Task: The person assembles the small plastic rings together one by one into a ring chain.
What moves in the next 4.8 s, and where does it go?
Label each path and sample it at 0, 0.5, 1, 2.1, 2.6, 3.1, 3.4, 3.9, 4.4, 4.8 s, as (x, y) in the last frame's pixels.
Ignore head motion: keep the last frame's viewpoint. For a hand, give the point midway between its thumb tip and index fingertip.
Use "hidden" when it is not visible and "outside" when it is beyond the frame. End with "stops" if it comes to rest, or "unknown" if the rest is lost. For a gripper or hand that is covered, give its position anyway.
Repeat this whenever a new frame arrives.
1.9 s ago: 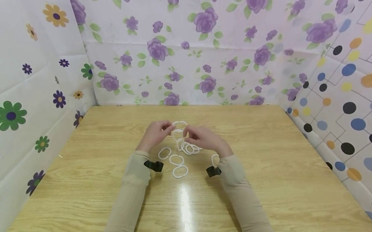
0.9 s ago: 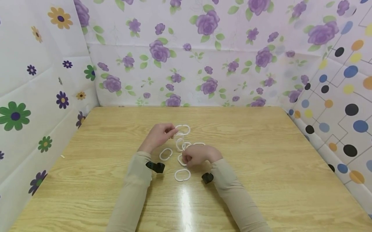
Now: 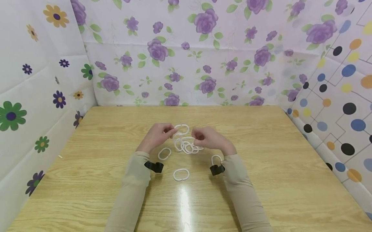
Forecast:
white plastic ring: (188, 140) (190, 128) (189, 127) (189, 128) (191, 129) (187, 131) (186, 131) (186, 133) (186, 133) (182, 125)
left hand: (174, 132) (177, 134) (179, 136) (179, 133) (179, 132) (180, 132) (180, 133) (181, 132) (183, 135) (178, 126)
right hand: (193, 140) (194, 132) (192, 133) (190, 136) (190, 136) (189, 136) (188, 134) (188, 133) (186, 132) (188, 135)

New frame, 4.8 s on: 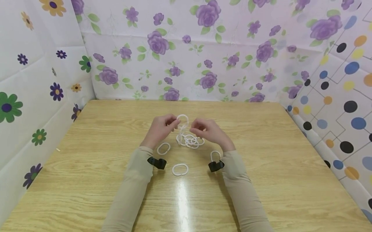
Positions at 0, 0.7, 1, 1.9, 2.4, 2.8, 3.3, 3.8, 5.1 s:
white plastic ring: (183, 121) (179, 119) (179, 119) (179, 119) (180, 120) (182, 122) (182, 122) (184, 123) (187, 129)
white plastic ring: (180, 169) (180, 170) (184, 164) (191, 142) (193, 122) (192, 121) (192, 121) (187, 121) (191, 127)
right hand: (188, 131) (184, 162) (185, 158) (192, 141) (196, 124) (195, 122) (196, 122) (191, 125) (193, 125)

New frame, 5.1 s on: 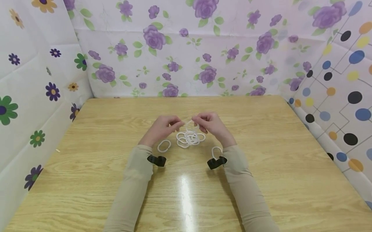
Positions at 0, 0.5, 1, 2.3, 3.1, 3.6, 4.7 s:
white plastic ring chain: (189, 137) (189, 139) (186, 137) (183, 132) (182, 132) (178, 126) (184, 134)
white plastic ring: (191, 124) (189, 130) (184, 122) (176, 111) (177, 113) (177, 113) (179, 116)
white plastic ring: (164, 146) (164, 146) (164, 146) (163, 145) (172, 160) (177, 144) (192, 115)
left hand: (181, 125) (184, 131) (180, 126) (171, 112) (171, 113) (172, 114) (174, 117)
right hand: (192, 122) (186, 126) (186, 121) (160, 154) (173, 163) (180, 145) (195, 118)

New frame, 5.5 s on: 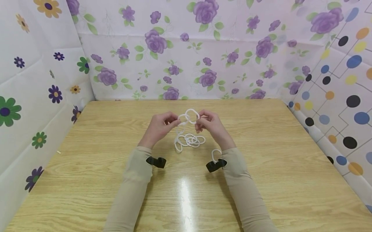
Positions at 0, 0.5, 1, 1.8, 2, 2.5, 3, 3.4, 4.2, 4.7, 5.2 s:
white plastic ring: (183, 120) (184, 120) (185, 121) (188, 128) hidden hidden hidden hidden hidden hidden hidden
white plastic ring: (192, 116) (193, 116) (191, 119) (196, 122) (196, 124) (190, 131) (189, 131) (189, 131) (188, 130) stops
white plastic ring: (217, 155) (217, 155) (217, 155) (217, 155) (217, 155) (217, 155) (217, 155) (218, 155) (213, 153) (202, 139) (197, 130)
left hand: (178, 121) (179, 122) (180, 122) (183, 128) (183, 127) (186, 131) (184, 131) (184, 131) (183, 131) stops
right hand: (195, 120) (194, 121) (193, 122) (197, 119) (196, 120) (191, 130) (211, 144) (213, 149) (208, 146) (205, 136) (200, 130)

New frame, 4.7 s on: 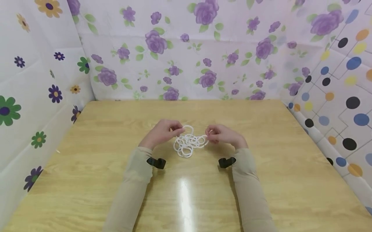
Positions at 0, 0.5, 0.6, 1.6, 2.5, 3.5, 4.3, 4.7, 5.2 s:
white plastic ring chain: (187, 142) (186, 142) (186, 142) (186, 142) (187, 142) (208, 153) (212, 154) (211, 155) (209, 155)
white plastic ring: (202, 140) (197, 131) (194, 130) (195, 127) (199, 129) (231, 133) (243, 130) (241, 131) (239, 129)
left hand: (181, 131) (181, 130) (180, 129) (181, 129) (184, 133) (198, 139) (197, 138) (190, 134) (182, 134)
right hand: (204, 137) (200, 131) (198, 131) (192, 131) (203, 128) (232, 129) (244, 126) (241, 126) (241, 125)

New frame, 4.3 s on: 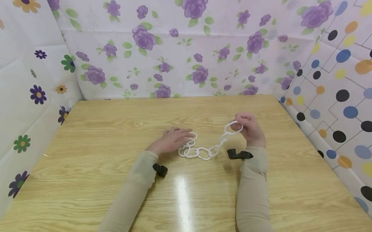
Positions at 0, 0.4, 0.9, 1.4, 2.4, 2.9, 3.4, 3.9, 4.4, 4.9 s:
white plastic ring chain: (203, 152) (203, 153) (201, 153) (194, 142) (194, 138) (191, 131) (187, 130) (182, 131) (181, 131) (177, 132)
white plastic ring: (234, 128) (232, 128) (231, 127) (232, 121) (231, 120) (237, 118) (236, 120) (231, 124) (229, 126) (224, 129)
left hand: (189, 136) (182, 132) (173, 132) (154, 128) (152, 128) (142, 135) (132, 137) (128, 138) (128, 136) (126, 135)
right hand: (235, 123) (232, 123) (232, 122) (234, 118) (232, 116) (238, 116) (237, 118) (230, 122) stops

